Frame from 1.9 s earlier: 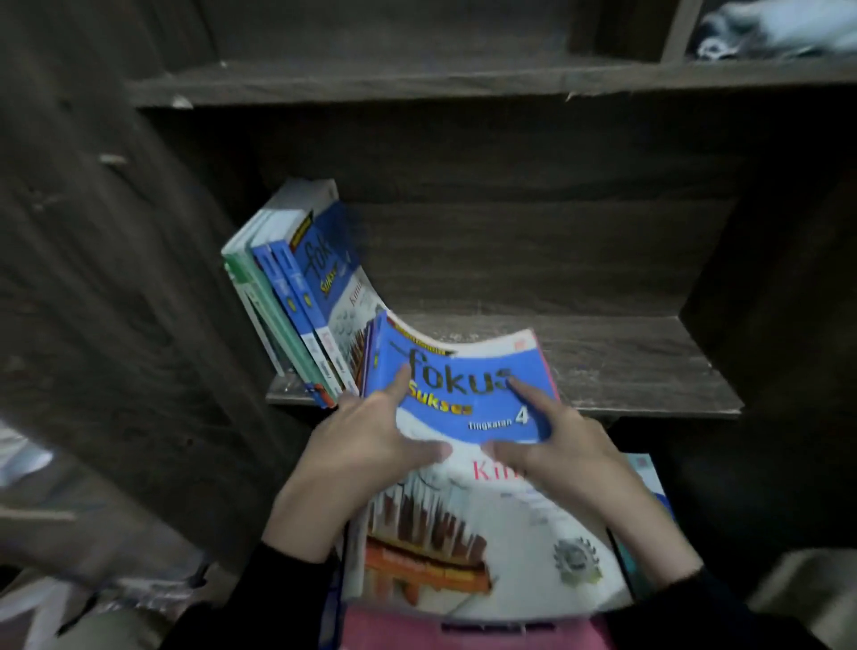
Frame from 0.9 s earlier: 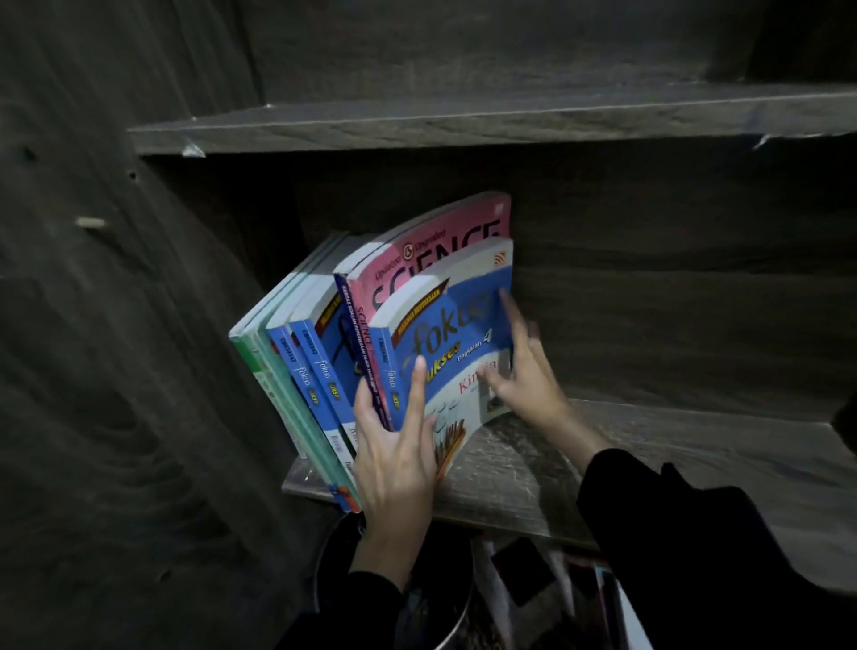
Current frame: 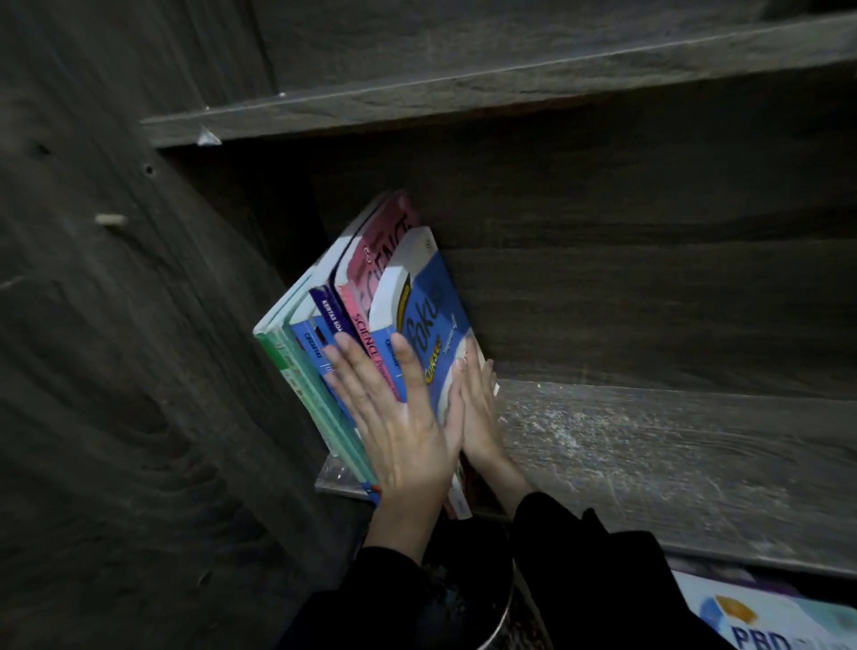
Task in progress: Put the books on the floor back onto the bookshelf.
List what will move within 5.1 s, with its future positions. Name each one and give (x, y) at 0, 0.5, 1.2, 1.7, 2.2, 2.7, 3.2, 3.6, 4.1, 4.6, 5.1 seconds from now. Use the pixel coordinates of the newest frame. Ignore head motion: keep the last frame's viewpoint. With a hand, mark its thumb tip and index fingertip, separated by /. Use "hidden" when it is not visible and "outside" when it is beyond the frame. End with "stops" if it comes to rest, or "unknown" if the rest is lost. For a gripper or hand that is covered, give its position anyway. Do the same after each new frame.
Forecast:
book stack with blue and white Fokus cover: (418, 335) (417, 337) (461, 417) stops
book stack with teal PBD Plus cover: (763, 623) (763, 623) (763, 623) outside outside outside outside outside outside (726, 559) (539, 326)
left hand: (459, 370)/(382, 326) (443, 368)/(365, 329) outside/(720, 622) outside/(703, 621) outside/(665, 635) outside/(635, 628) outside/(638, 617) outside/(641, 620) outside (684, 524)/(635, 376) (519, 367)/(521, 311)
right hand: (459, 359)/(470, 330) (464, 364)/(473, 341) outside outside outside outside outside outside outside (854, 603)/(854, 432) (588, 336)/(605, 244)

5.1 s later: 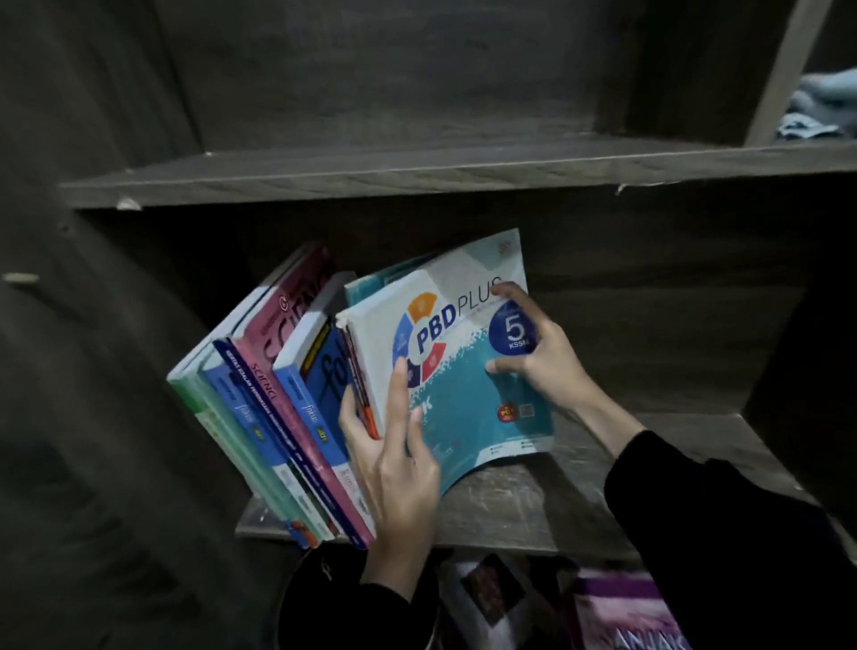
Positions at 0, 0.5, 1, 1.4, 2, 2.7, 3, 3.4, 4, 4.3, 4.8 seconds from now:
book stack with teal PBD Plus cover: (449, 362) (438, 388) (392, 373) (380, 384) (385, 383) (393, 449) stops
book stack with pink Anjakan cover: (627, 617) (627, 617) (627, 617) (627, 617) (627, 617) (627, 617) outside outside outside outside outside
left hand: (421, 401)/(412, 354) (452, 405)/(365, 374) (402, 381)/(331, 351) (417, 426)/(369, 406) (420, 463)/(380, 441) outside/(611, 640) outside/(591, 636) outside/(577, 636) outside/(553, 640) outside/(543, 637) outside/(554, 645)
right hand: (486, 370)/(492, 294) (461, 418)/(474, 379) (406, 420)/(412, 382) (422, 430)/(429, 409) (421, 431)/(430, 408) (672, 649)/(666, 644) outside outside outside outside outside/(663, 634)

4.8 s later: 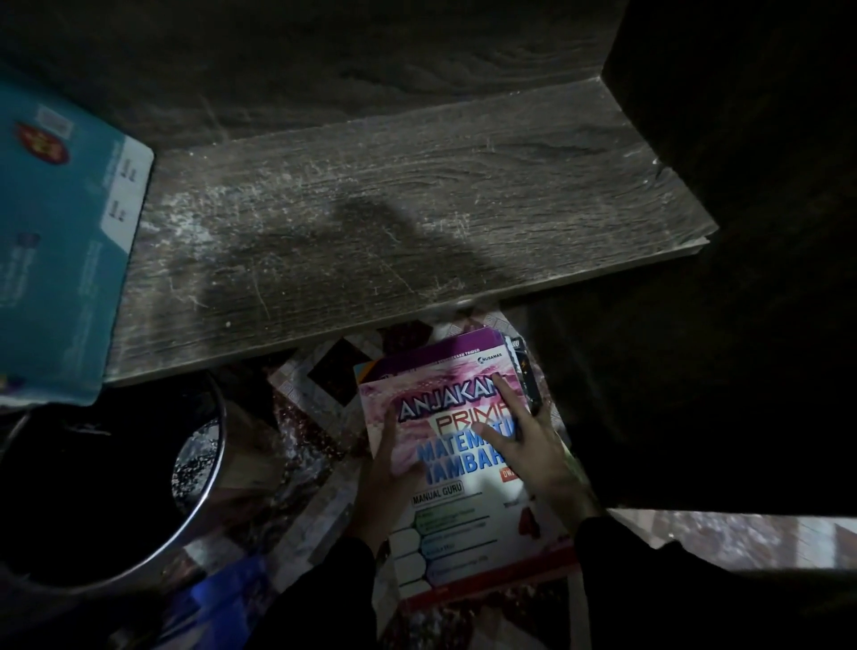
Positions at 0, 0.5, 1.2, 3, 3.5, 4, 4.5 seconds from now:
book stack with pink Anjakan cover: (466, 472) (448, 563) (161, 267) outside outside outside (101, 243)
left hand: (422, 468)/(391, 409) (417, 529)/(385, 460) unknown
right hand: (466, 425)/(493, 368) (459, 517)/(488, 445) unknown

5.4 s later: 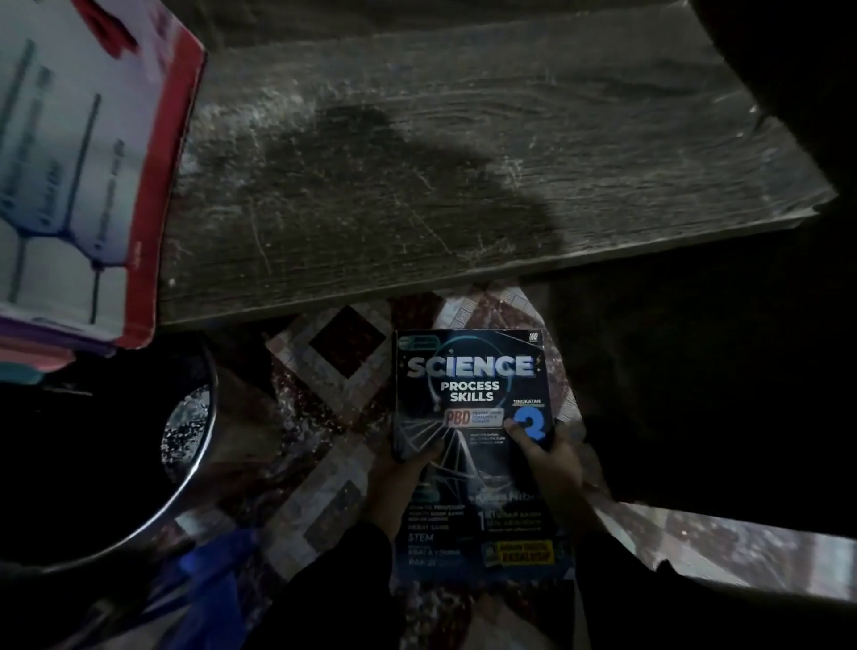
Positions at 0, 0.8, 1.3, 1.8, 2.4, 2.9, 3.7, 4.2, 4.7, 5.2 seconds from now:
book stack with black Science Process Skills cover: (475, 456) (470, 467) (475, 471) (471, 516) (478, 534) outside outside outside outside outside
left hand: (449, 438)/(419, 427) (436, 447)/(383, 398) (438, 444)/(400, 386) (430, 479)/(385, 411) (431, 511)/(410, 477) outside/(328, 506) outside unknown
right hand: (498, 421)/(530, 424) (492, 436)/(543, 389) (505, 438)/(545, 399) (522, 449)/(570, 389) (512, 470)/(572, 394) unknown

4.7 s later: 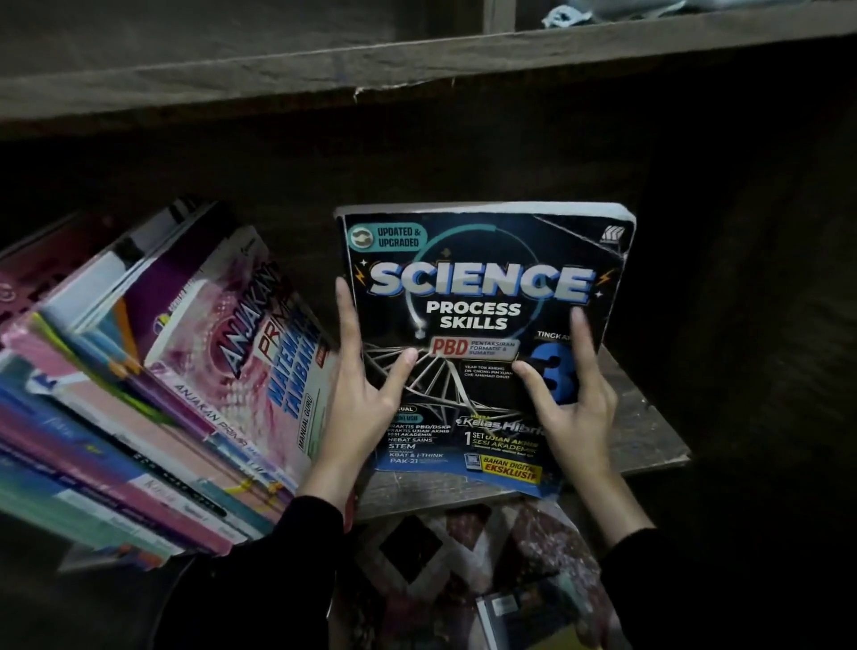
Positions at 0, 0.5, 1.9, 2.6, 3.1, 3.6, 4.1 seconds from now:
book stack with black Science Process Skills cover: (475, 348) (404, 322) (319, 337) (284, 339) stops
dark Thailand paperback: outside outside outside outside (414, 647) (487, 627) (538, 639)
right hand: (511, 365)/(591, 291) (434, 335)/(450, 286) (379, 397)/(383, 382) unknown

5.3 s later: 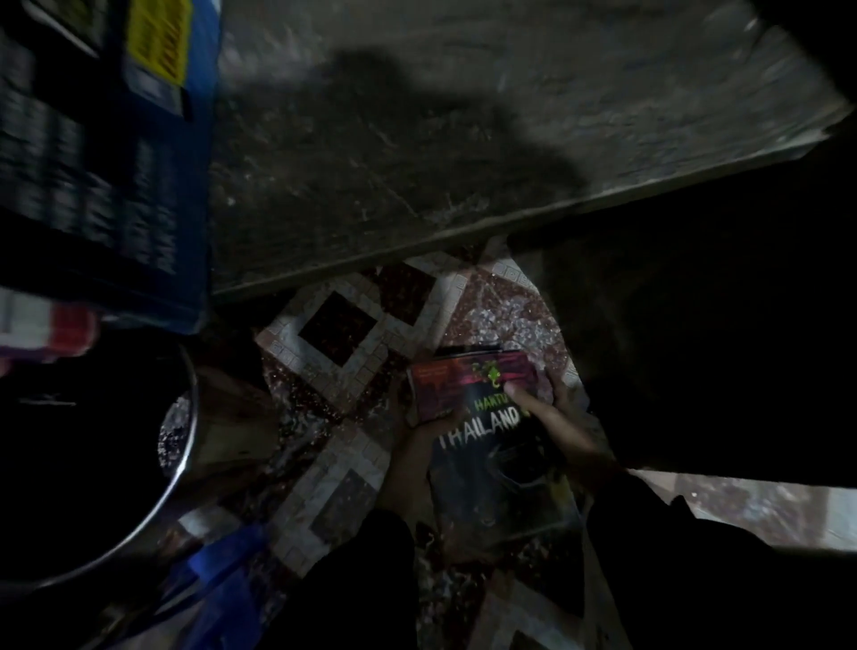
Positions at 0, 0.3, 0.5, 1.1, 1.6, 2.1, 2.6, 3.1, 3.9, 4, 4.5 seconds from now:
dark Thailand paperback: (489, 449) outside hidden hidden hidden hidden hidden hidden hidden hidden hidden
small books with grey and yellow cover: (469, 352) (488, 437) hidden hidden hidden hidden hidden hidden hidden hidden hidden
left hand: (465, 421)/(421, 370) (469, 432)/(387, 354) (513, 482)/(434, 339) unknown
right hand: (511, 386)/(535, 360) (494, 436)/(527, 350) (566, 516)/(616, 354) unknown

